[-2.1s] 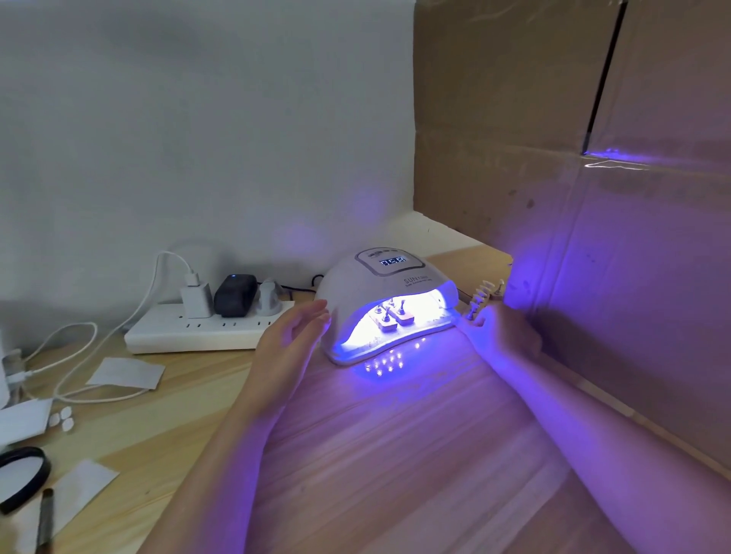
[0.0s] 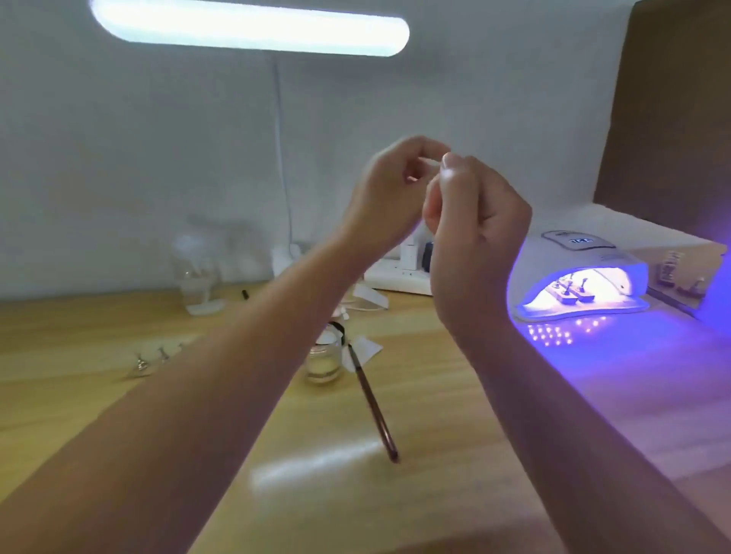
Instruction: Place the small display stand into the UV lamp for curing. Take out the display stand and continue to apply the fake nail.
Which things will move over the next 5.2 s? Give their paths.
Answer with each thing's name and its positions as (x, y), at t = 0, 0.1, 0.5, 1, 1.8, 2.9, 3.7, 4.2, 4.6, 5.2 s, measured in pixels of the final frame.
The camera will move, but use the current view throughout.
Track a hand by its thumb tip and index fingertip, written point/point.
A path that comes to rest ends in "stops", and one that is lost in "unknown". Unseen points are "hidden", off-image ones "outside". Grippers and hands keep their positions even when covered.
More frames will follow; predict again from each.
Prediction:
wooden nail display stand: (158, 368) (158, 368) (158, 368) (146, 392) (303, 409) (324, 394) stops
long-handled nail brush: (372, 402) (372, 402) (372, 402) (378, 401) (390, 293) (340, 286) (386, 281) (375, 286) (364, 388) (370, 393)
fake nail on metal holder: hidden hidden (131, 359) (133, 372) (264, 398) (274, 384) (272, 386) (275, 390) (272, 378) (275, 378)
fake nail on metal holder: hidden hidden (157, 355) (163, 368) (289, 391) (300, 382) stops
right hand: (448, 154)/(437, 222) (368, 194)/(375, 251) (278, 314)/(306, 337) (345, 387)/(382, 397) (369, 278)/(354, 261) (291, 300)/(316, 313) (353, 274)/(365, 296) (322, 272)/(335, 295) (306, 347)/(291, 372) (318, 351)/(295, 384)

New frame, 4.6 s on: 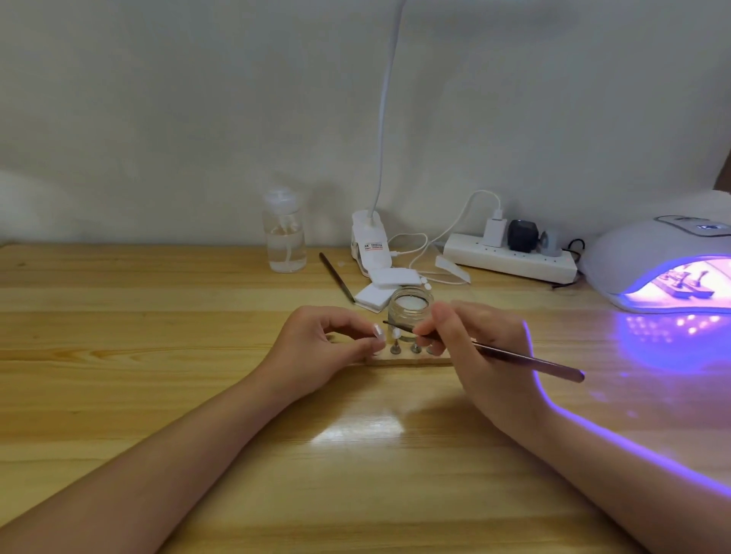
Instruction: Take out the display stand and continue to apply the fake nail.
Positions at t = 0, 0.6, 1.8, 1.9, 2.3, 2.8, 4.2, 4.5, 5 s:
long-handled nail brush: (484, 351) (487, 356) (489, 357) (483, 351) (485, 353) (476, 346) (475, 358) (473, 345) (470, 347)
right hand: (433, 300)/(412, 324) (443, 305)/(413, 337) (442, 307)/(418, 351) (439, 303)/(411, 339) (440, 304)/(412, 343) (435, 298)/(409, 331) (433, 306)/(403, 344) (431, 296)/(407, 333) (426, 301)/(403, 333)

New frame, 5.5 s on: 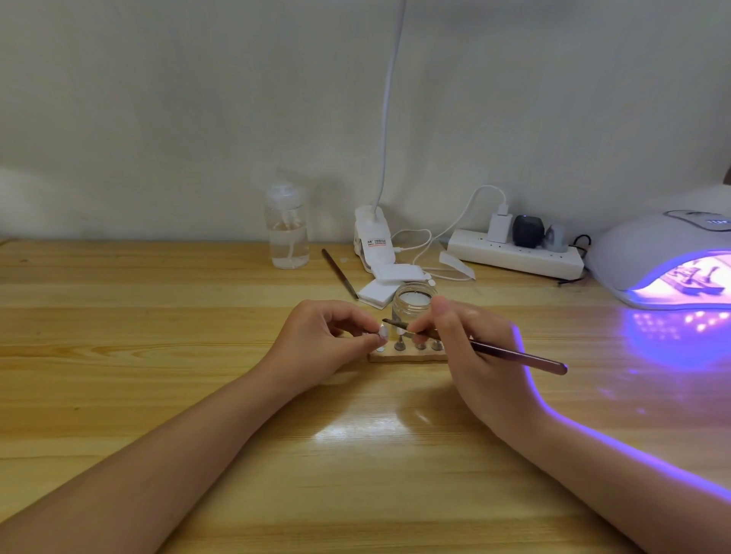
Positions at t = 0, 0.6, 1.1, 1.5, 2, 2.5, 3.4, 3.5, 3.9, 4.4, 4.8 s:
long-handled nail brush: (475, 345) (480, 350) (480, 348) (477, 349) (484, 349) (482, 348) (474, 348) (482, 352) (477, 346) (491, 344) (479, 346)
right hand: (439, 299)/(407, 328) (436, 300)/(405, 338) (432, 298)/(407, 338) (422, 299)/(403, 338) (430, 298)/(410, 342) (435, 300)/(409, 346) (429, 300)/(401, 333) (428, 301)/(406, 345) (428, 295)/(406, 332) (445, 290)/(417, 328) (431, 296)/(409, 332)

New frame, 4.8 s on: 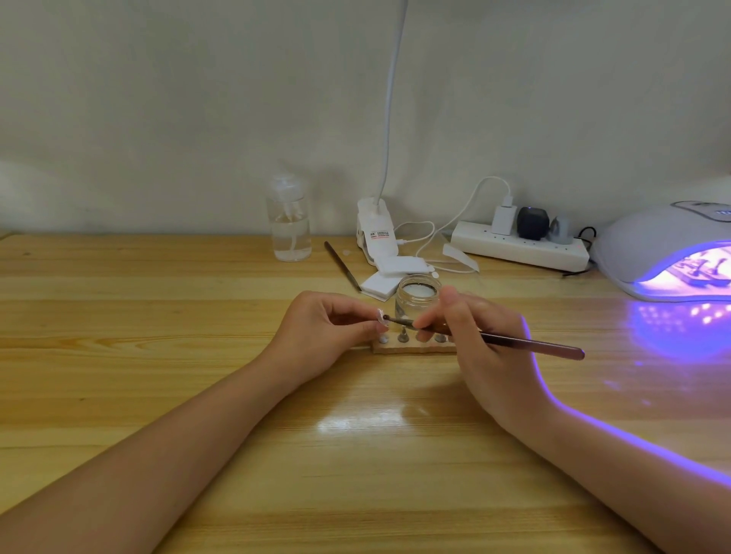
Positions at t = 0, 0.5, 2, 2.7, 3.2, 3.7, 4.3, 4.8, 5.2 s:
long-handled nail brush: (484, 337) (480, 336) (510, 327) (511, 326) (509, 326) (512, 317) (465, 241) (494, 230) (520, 240)
fake nail on metal holder: (380, 318) (384, 319) (389, 326) (389, 326) (390, 327) stops
fake nail on metal holder: (403, 334) (403, 334) (403, 334) (403, 334) (403, 334) (403, 334) (410, 324) (406, 310) (398, 293)
left hand: (387, 328)/(390, 319) (386, 329)/(391, 318) (394, 332)/(399, 326) (393, 338)/(392, 327) (393, 337)/(395, 332) (423, 337)/(416, 328) (419, 333)/(415, 333) (418, 318)/(416, 317) (413, 303)/(409, 296)
right hand: (435, 287)/(413, 323) (434, 290)/(410, 321) (474, 277)/(435, 316) (474, 275)/(438, 314) (471, 277)/(436, 312) (467, 260)/(442, 297) (414, 238)/(442, 269) (452, 206)/(474, 245) (481, 214)/(497, 249)

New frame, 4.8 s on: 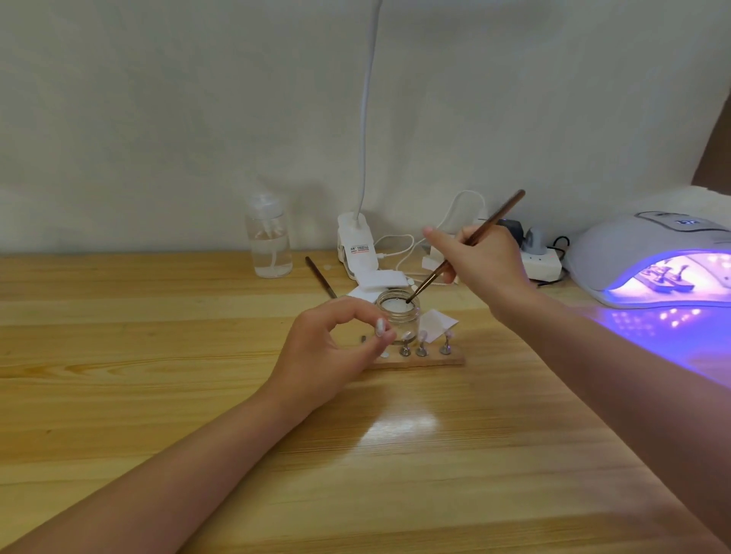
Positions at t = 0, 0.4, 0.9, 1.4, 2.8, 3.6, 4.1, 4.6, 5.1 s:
long-handled nail brush: (466, 246) (492, 254) (488, 265) (489, 295) (478, 316) stops
fake nail on metal holder: (380, 328) (372, 312) (379, 312) stops
left hand: (394, 334)/(391, 334) (387, 321)/(384, 314) (378, 322)/(385, 309) stops
right hand: (426, 223)/(447, 260) (453, 229)/(470, 263) (454, 233)/(463, 270) (437, 254)/(416, 279) (432, 272)/(405, 310) (429, 270)/(404, 308) (432, 263)/(405, 307) (440, 263)/(407, 305) (444, 268)/(408, 306)

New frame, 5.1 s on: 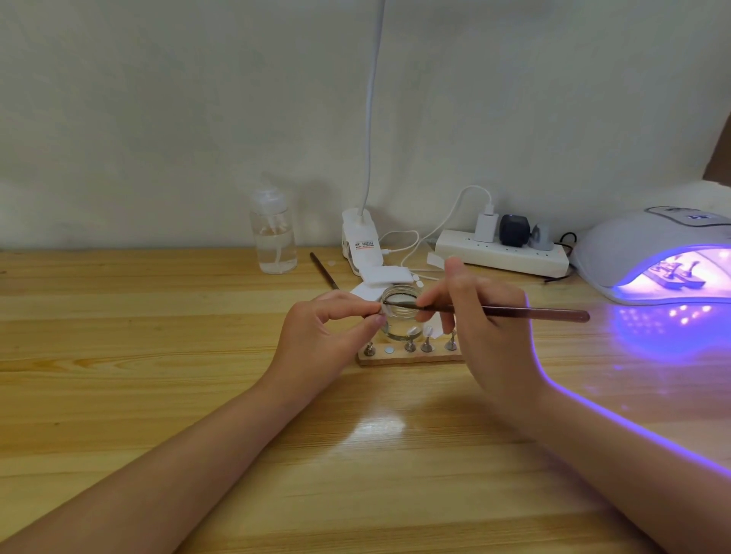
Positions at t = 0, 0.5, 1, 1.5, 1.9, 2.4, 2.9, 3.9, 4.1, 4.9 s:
long-handled nail brush: (485, 310) (485, 312) (486, 312) (503, 314) (483, 325) (483, 325) (482, 326) (478, 324) (488, 327) (480, 326)
right hand: (451, 261)/(414, 300) (451, 263)/(414, 301) (452, 263)/(415, 303) (468, 262)/(428, 303) (441, 274)/(406, 312) (442, 266)/(409, 315) (438, 268)/(407, 316) (447, 271)/(408, 310) (451, 270)/(411, 320) (447, 272)/(409, 315)

